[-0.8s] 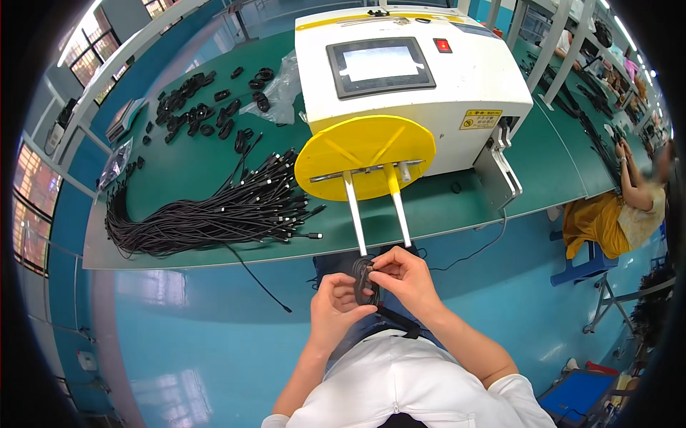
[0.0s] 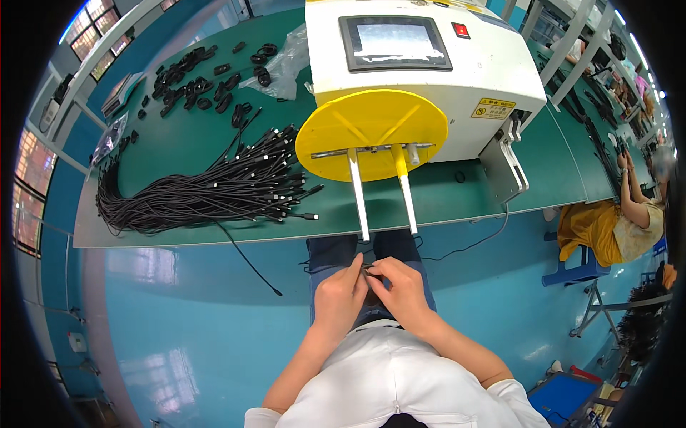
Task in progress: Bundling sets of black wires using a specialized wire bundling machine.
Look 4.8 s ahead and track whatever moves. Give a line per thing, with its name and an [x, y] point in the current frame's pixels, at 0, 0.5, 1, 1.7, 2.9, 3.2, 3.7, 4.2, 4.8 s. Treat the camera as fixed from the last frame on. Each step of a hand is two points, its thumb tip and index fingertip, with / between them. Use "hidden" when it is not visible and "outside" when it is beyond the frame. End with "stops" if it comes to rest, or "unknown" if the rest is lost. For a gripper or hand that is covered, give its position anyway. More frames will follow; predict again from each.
coiled black cable: [368, 278] [370, 278] [367, 278] [349, 270] [346, 251] [342, 248] [337, 247] [343, 254] [343, 246]
left hand: [362, 277]/[362, 255] [372, 290]/[367, 258] [366, 289]/[367, 254] [329, 248]/[363, 248] [309, 242]/[341, 234] [326, 250]/[327, 232] [327, 245]/[314, 224] [332, 256]/[328, 236] [336, 258]/[329, 220]
right hand: [372, 279]/[374, 269] [373, 271]/[373, 256] [366, 272]/[364, 260] [366, 266]/[362, 240] [358, 263]/[353, 251] [358, 248]/[345, 247] [354, 253]/[338, 242] [354, 269]/[343, 238] [360, 260]/[355, 232]

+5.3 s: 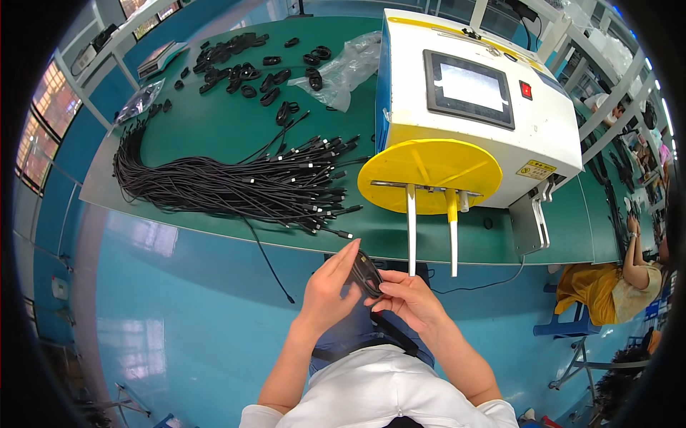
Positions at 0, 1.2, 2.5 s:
coiled black cable: [367, 275] [331, 261] [348, 252]
left hand: [354, 283]/[358, 242] [336, 257]/[327, 244] [342, 242]/[347, 227]
right hand: [381, 284]/[368, 274] [393, 280]/[384, 268] [367, 277]/[375, 255]

